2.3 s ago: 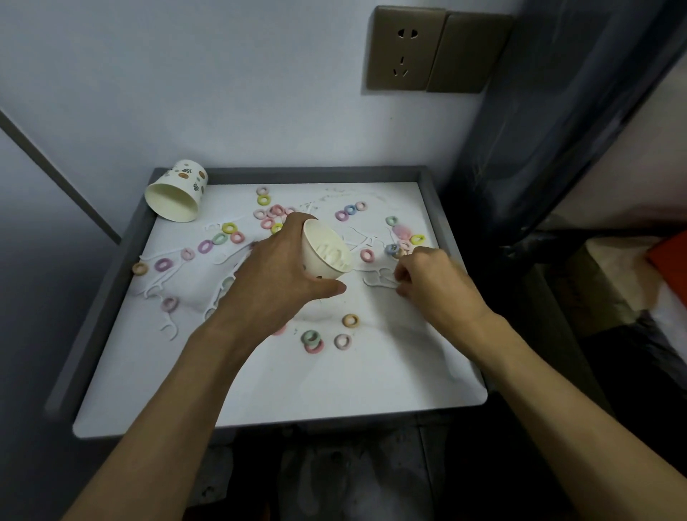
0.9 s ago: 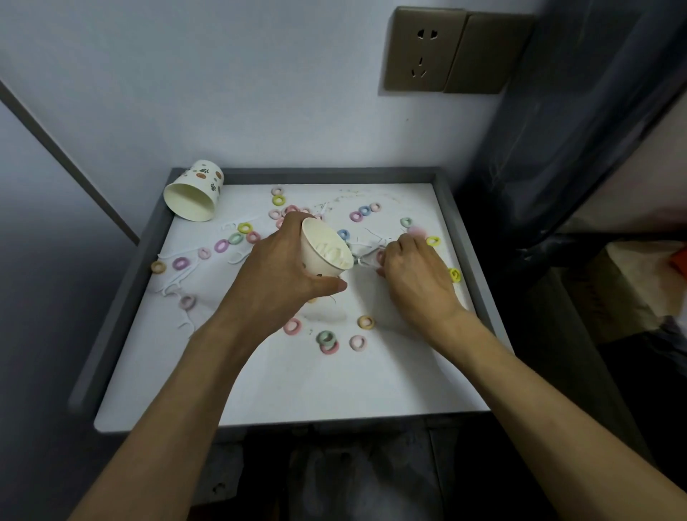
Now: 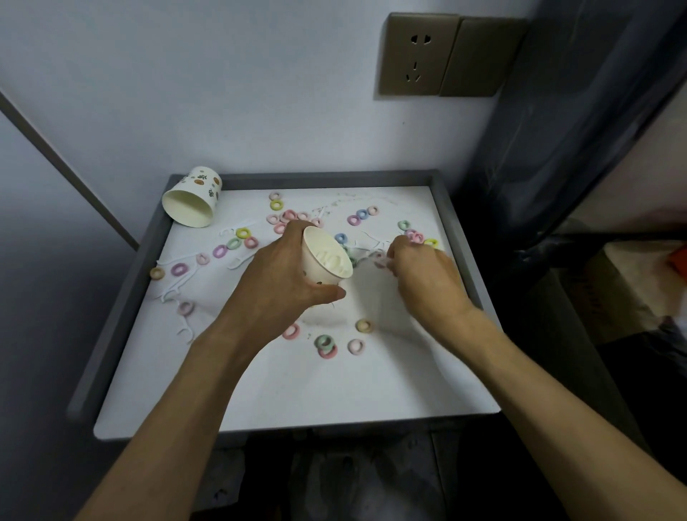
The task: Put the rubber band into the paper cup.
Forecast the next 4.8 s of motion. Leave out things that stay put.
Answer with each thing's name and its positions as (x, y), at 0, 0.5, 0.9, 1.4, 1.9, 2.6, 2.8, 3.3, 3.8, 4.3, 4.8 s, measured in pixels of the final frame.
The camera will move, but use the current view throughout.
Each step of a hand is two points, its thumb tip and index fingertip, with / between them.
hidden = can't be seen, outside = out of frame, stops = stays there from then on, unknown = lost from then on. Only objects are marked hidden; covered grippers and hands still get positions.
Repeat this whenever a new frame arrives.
paper cup with white floss picks: (325, 257) (340, 258) (332, 245) (335, 247) (334, 246) (320, 245) (319, 244) (323, 245) (321, 244) (312, 246) (313, 249)
white floss pick: (376, 251) (349, 242) hidden hidden hidden hidden hidden hidden hidden hidden hidden
white floss pick: hidden hidden hidden (413, 271) (413, 277) (406, 274) (404, 273) (400, 271) (383, 249) (385, 250) (323, 238)
left hand: (347, 289)/(320, 234) (360, 294)/(337, 239) (357, 281)/(326, 222) (361, 282)/(328, 224) (358, 282)/(326, 221) (345, 279)/(313, 225) (343, 278)/(312, 225) (349, 279)/(316, 223) (347, 278)/(316, 224) (337, 280)/(306, 222) (338, 284)/(308, 227)
right hand: (403, 260)/(396, 253) (353, 247)/(347, 231) (415, 279)/(423, 243) (415, 273)/(415, 270) (417, 266)/(414, 248) (395, 263)/(386, 265) (373, 275)/(367, 270) (409, 272)/(415, 268) (390, 251)/(399, 250) (414, 251)/(410, 244) (334, 240)/(336, 239)

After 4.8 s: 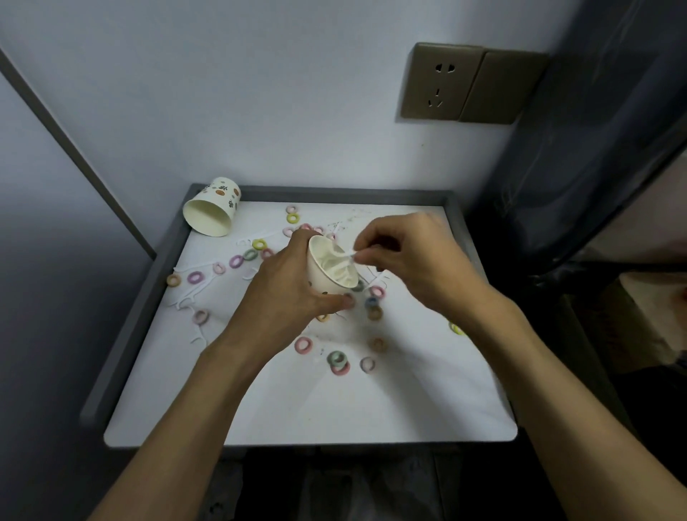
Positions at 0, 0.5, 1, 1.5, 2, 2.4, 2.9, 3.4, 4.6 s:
paper cup with white floss picks: (332, 265) (320, 259) (308, 259) (308, 263) (303, 264) (312, 270) (257, 239) (233, 240) (237, 274)
white floss pick: hidden (370, 270) (361, 259) (357, 265) (323, 234) (324, 264) hidden hidden hidden
white floss pick: hidden hidden hidden hidden hidden hidden (308, 290) (293, 284) (242, 272)
left hand: (356, 301)/(328, 244) (343, 291)/(314, 233) (331, 293)/(299, 236) (329, 297)/(298, 238) (324, 300)/(298, 241) (340, 305)/(318, 239) (292, 264)/(245, 215) (272, 259)/(218, 216) (267, 306)/(237, 248)
right hand: (354, 258)/(356, 257) (379, 267)/(386, 269) (368, 270)/(380, 260) (382, 280)/(375, 267) (338, 236)/(334, 241) (326, 269)/(310, 259) (333, 282)/(329, 272) (316, 290)/(317, 282) (250, 272)/(239, 264)

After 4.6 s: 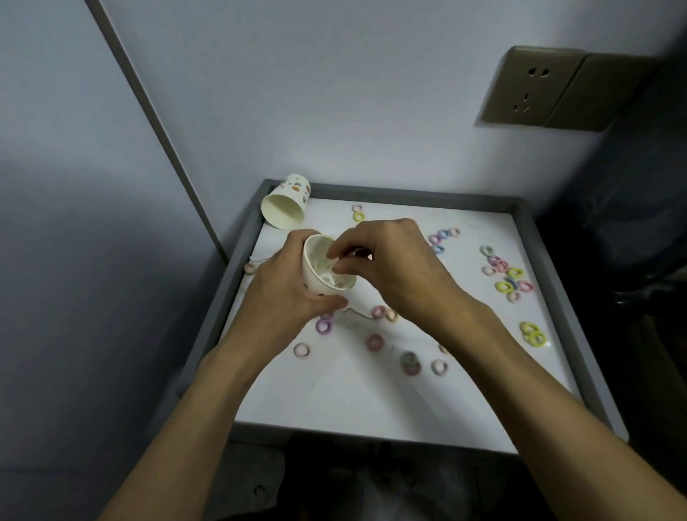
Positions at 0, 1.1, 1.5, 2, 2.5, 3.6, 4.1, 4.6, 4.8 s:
paper cup with white floss picks: (324, 267) (264, 243) (277, 255) (285, 251) (255, 239) (236, 249) (209, 248) (201, 246) (202, 245)
white floss pick: (357, 313) (321, 283) (324, 247) hidden hidden hidden hidden hidden hidden
white floss pick: hidden (322, 264) (322, 264) (322, 264) (321, 268) (276, 237) hidden hidden hidden
left hand: (351, 301)/(326, 242) (296, 270)/(252, 226) (307, 285)/(271, 233) (311, 282)/(277, 229) (288, 260)/(240, 221) (268, 268)/(222, 233) (244, 267)/(195, 233) (235, 263)/(182, 232) (239, 261)/(186, 230)
right hand: (338, 266)/(330, 257) (347, 284)/(343, 283) (347, 251)/(339, 246) (333, 229)/(318, 224) (337, 256)/(333, 257) (294, 232)/(293, 233) (273, 275)/(269, 273) (311, 289)/(298, 289) (279, 301)/(259, 310)

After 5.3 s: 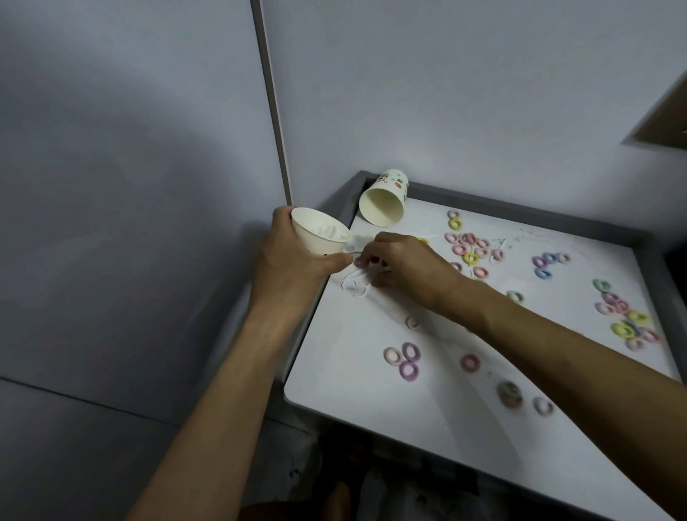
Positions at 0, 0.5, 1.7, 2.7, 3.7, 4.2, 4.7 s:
paper cup with white floss picks: (320, 231) (321, 231) (332, 239) (405, 229) (454, 224) (448, 221) (440, 220)
small bunch of white floss picks: (356, 281) (352, 286) (372, 299) hidden hidden hidden hidden
left hand: (356, 253)/(306, 214) (360, 254)/(310, 215) (366, 260)/(323, 224) (440, 261)/(398, 202) (486, 254)/(443, 200) (480, 250)/(435, 196) (474, 247)/(429, 193)
right hand: (376, 278)/(363, 266) (373, 278)/(370, 274) (383, 284)/(384, 286) (470, 195)/(467, 195) (544, 282)/(547, 279) (507, 259)/(517, 257) (528, 275)/(515, 273)

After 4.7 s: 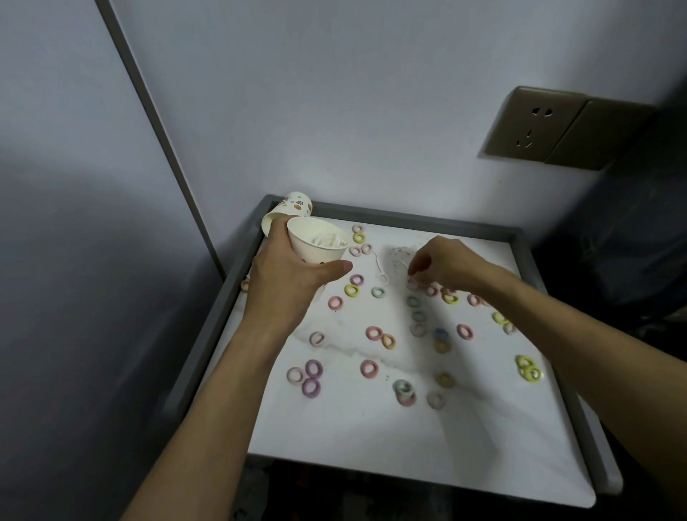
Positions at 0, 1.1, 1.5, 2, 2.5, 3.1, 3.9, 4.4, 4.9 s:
paper cup with white floss picks: (318, 240) (291, 240) (266, 248) (256, 263) (214, 248) (201, 249) (207, 252) (202, 248) (187, 248)
small bunch of white floss picks: (399, 258) (383, 272) hidden hidden hidden hidden hidden hidden hidden
white floss pick: hidden hidden (311, 257) (311, 257) (311, 257) (324, 256) (284, 213) hidden hidden
left hand: (351, 262)/(306, 215) (327, 258)/(283, 219) (304, 268)/(261, 232) (300, 278)/(265, 232) (256, 270)/(205, 230) (244, 270)/(195, 234) (253, 277)/(205, 237) (247, 270)/(199, 232) (233, 265)/(183, 234)
right hand: (422, 278)/(412, 277) (391, 262)/(393, 259) (393, 253)/(395, 256) (271, 256)/(263, 256) (320, 264)/(320, 261) (336, 257)/(323, 252) (299, 211)/(296, 211) (241, 211)/(233, 212) (288, 264)/(288, 260)

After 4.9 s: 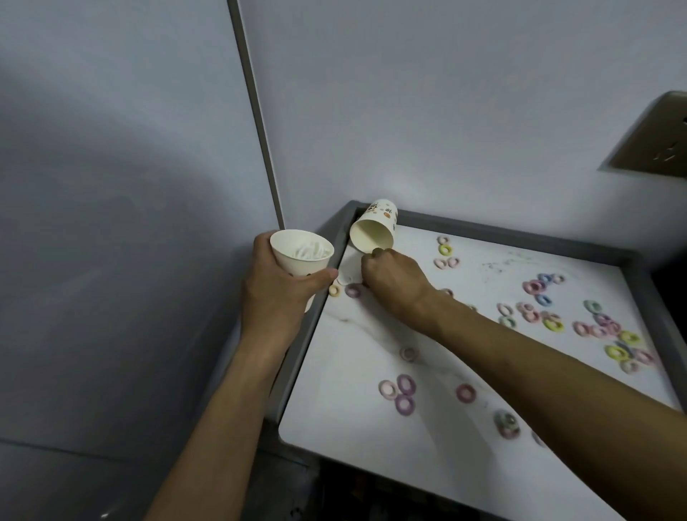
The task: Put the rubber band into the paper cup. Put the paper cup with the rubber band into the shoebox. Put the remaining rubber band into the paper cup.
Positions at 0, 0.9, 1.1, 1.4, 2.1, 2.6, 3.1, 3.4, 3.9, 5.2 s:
paper cup with white floss picks: (302, 252) (541, 283) outside hidden hidden hidden hidden hidden hidden hidden
empty patterned paper cup: (375, 227) (375, 227) (375, 227) (375, 227) (375, 227) (375, 227) (375, 227) (375, 227) (373, 227) (547, 311)
left hand: (336, 272)/(291, 238) (547, 326)/(502, 248) outside unknown
right hand: (376, 272)/(375, 269) (555, 232)/(540, 226) outside outside unknown

